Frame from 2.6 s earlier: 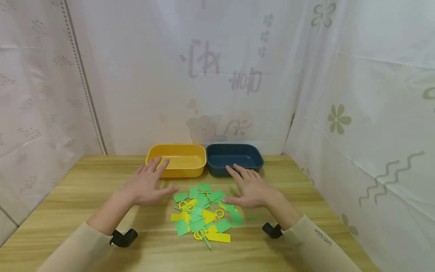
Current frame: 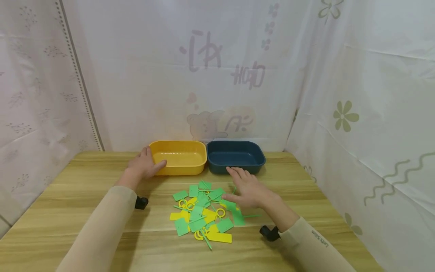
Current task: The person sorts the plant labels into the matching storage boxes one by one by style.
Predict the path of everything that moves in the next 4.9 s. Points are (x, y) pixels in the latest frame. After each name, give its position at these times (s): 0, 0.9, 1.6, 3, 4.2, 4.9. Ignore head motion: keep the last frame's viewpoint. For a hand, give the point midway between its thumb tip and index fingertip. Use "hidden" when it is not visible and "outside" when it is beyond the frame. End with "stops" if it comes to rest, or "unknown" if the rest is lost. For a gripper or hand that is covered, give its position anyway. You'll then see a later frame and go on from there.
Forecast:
green T-shaped plant label: (194, 190) (194, 190) (194, 190) (195, 190) (215, 141) (230, 142)
right hand: (232, 182) (222, 197) (218, 196) (223, 194) (238, 154) (250, 155)

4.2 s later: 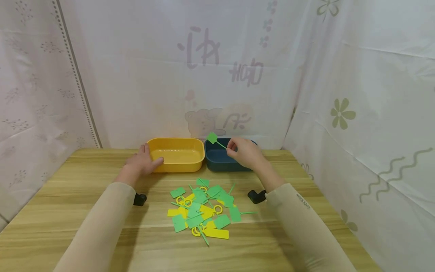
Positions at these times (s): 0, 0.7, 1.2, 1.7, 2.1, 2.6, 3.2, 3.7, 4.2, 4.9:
green T-shaped plant label: (212, 138) (227, 140) (228, 159) stops
right hand: (235, 151) (248, 153) (250, 154) (247, 156) (237, 159) (224, 169) (219, 190) (219, 196) (217, 195) (219, 183)

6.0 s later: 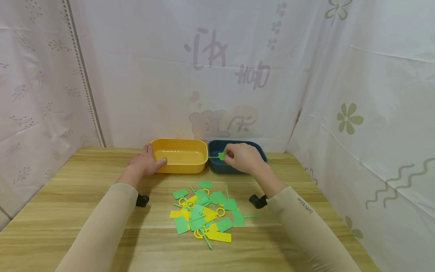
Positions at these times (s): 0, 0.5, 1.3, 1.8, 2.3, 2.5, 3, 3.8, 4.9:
green T-shaped plant label: (222, 156) (233, 152) hidden hidden (249, 165) stops
green T-shaped plant label: (181, 224) (181, 224) (181, 224) (181, 224) (181, 224) (181, 224) (181, 224) (181, 223) (186, 202)
right hand: (233, 156) (243, 153) (253, 156) (241, 161) (221, 180) (215, 189) (211, 212) (210, 217) (215, 201)

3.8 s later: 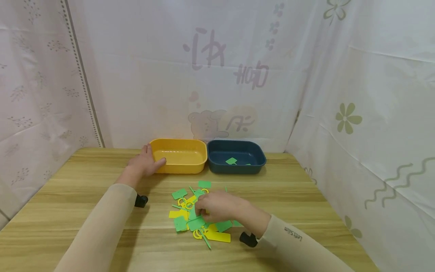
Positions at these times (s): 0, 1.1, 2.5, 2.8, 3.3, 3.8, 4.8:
green T-shaped plant label: (180, 224) (184, 202) (208, 154) (218, 150) (227, 149) (228, 162) (228, 162)
right hand: (209, 217) (214, 201) (233, 162) (240, 157) (248, 157) (251, 158) (238, 162)

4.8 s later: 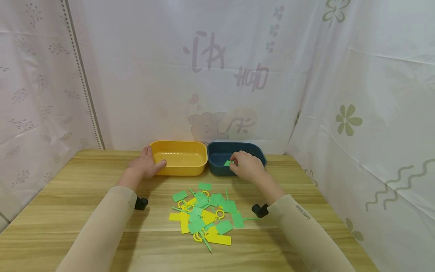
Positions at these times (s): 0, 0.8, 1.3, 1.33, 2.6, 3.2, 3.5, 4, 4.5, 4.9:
green T-shaped plant label: (217, 199) (217, 199) hidden hidden hidden (215, 193) (216, 187) (223, 169) (235, 157) (239, 157)
right hand: (238, 164) (218, 184) (214, 206) (214, 206) (214, 204) (216, 195) (217, 189) (224, 169) (237, 157) (243, 156)

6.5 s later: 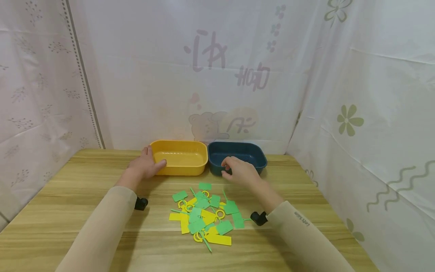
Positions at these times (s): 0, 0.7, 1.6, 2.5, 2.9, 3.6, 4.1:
green T-shaped plant label: (215, 200) (215, 200) (216, 199) (212, 190) (213, 180) (230, 157) (240, 155)
right hand: (230, 171) (222, 203) (225, 202) (223, 188) (225, 178) (241, 156) (251, 155)

